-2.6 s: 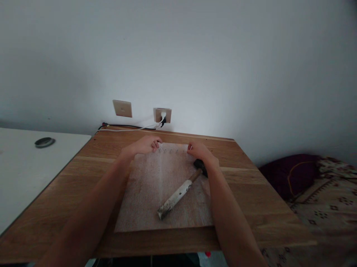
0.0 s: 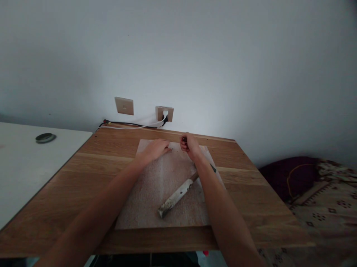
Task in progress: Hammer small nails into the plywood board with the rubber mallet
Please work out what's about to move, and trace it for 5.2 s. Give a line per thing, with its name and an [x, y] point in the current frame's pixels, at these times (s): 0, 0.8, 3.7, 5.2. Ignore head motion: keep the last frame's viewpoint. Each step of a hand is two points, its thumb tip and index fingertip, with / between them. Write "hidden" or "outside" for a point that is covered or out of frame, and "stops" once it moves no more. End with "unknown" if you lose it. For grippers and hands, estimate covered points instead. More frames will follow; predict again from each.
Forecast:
plywood board: [171, 178] [171, 178] [171, 178] [126, 168]
left hand: [169, 150]/[167, 151] [164, 135]/[164, 139] [180, 156]/[178, 161] [54, 192]/[56, 185]

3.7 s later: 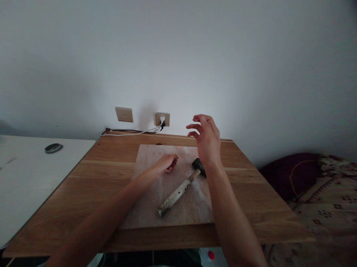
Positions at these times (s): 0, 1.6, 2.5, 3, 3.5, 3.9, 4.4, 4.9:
plywood board: [170, 180] [128, 172] [124, 176] [174, 180] [174, 186] stops
rubber mallet with white handle: [185, 185] [185, 185] [185, 185] [185, 185] [207, 187] [226, 189] [225, 192] [224, 186]
left hand: [178, 158]/[176, 162] [64, 196]/[65, 190] [57, 199]/[56, 198] [129, 191]/[131, 191] [175, 160]/[177, 158] [179, 157]/[181, 158] [198, 155]/[202, 155] [199, 157]/[201, 155]
right hand: [201, 116]/[195, 118] [163, 211]/[164, 189] [160, 214]/[159, 197] [213, 200]/[211, 190] unknown

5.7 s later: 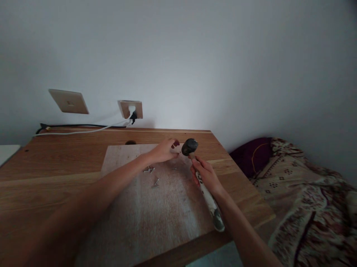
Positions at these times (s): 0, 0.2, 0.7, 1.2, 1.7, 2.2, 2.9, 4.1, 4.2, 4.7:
rubber mallet with white handle: [201, 180] [202, 181] [202, 182] [200, 181] [191, 179] [190, 181] [186, 170] stops
left hand: [176, 157]/[180, 148] [174, 171]/[177, 170] [170, 152]/[174, 152] [170, 153]/[174, 153] [169, 153]/[175, 145] [155, 173]/[158, 172] [163, 153]/[167, 153] [165, 159]/[168, 161] [165, 158]/[169, 160] [164, 153]/[166, 152]
right hand: [191, 159]/[192, 166] [193, 161]/[194, 167] [195, 159]/[193, 163] [190, 159]/[189, 164] [180, 158]/[181, 165] [178, 160]/[180, 167] [180, 148]/[176, 150] [180, 152]/[179, 156] [179, 151]/[178, 155] [177, 153]/[175, 153]

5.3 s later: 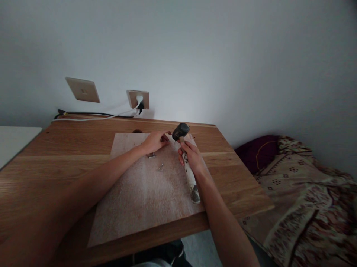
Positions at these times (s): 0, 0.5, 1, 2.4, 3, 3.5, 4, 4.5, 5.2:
rubber mallet with white handle: [186, 160] [184, 163] [183, 163] [183, 162] [175, 162] stops
left hand: [168, 143]/[172, 137] [168, 144]/[171, 134] [148, 153]/[153, 152] [160, 143]/[164, 144] [162, 143]/[164, 135] [160, 144]/[164, 135] [162, 144]/[165, 136] [154, 155]/[157, 153] [155, 142]/[157, 141]
right hand: [179, 141]/[178, 144] [176, 144]/[175, 148] [173, 146]/[174, 151] [174, 145]/[176, 151] [165, 145]/[168, 150] [164, 147]/[167, 152] [165, 146]/[167, 151] [168, 145]/[170, 151] [169, 144]/[170, 149]

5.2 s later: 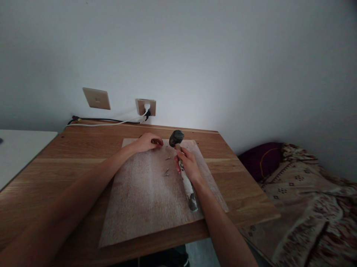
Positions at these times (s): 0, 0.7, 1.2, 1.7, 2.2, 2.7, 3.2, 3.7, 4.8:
rubber mallet with white handle: [182, 168] [177, 169] [176, 170] [185, 165] [184, 165] [183, 167] [182, 168] [170, 169] [167, 173]
left hand: [161, 147]/[162, 147] [160, 149]/[165, 143] [161, 150]/[164, 142] [162, 156]/[164, 152] [158, 147]/[162, 148] [153, 147]/[155, 147] [154, 148]/[156, 148] [153, 148]/[156, 141] [151, 148]/[157, 141]
right hand: [175, 150]/[176, 154] [168, 154]/[169, 157] [166, 154]/[168, 158] [179, 148]/[179, 151] [179, 149]/[177, 149] [178, 150]/[176, 151] [175, 151]/[175, 153] [161, 151]/[162, 154] [157, 156]/[159, 158]

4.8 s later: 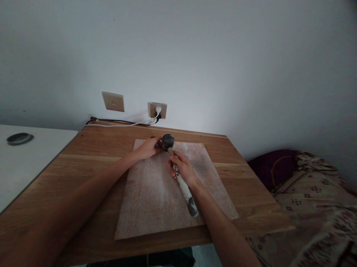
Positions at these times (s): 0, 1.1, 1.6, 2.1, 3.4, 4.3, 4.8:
rubber mallet with white handle: [178, 174] [192, 167] [188, 169] [176, 169] [192, 164] [180, 168] [163, 172]
left hand: [161, 149]/[167, 143] [173, 163]/[178, 165] [157, 148]/[161, 149] [158, 149]/[160, 148] [176, 173]/[179, 178] [152, 150]/[153, 149] [151, 150]/[153, 141]
right hand: [169, 157]/[170, 159] [188, 149]/[186, 149] [182, 152]/[181, 152] [169, 151]/[169, 154] [192, 145]/[189, 144] [175, 149]/[172, 150] [156, 154]/[157, 158]

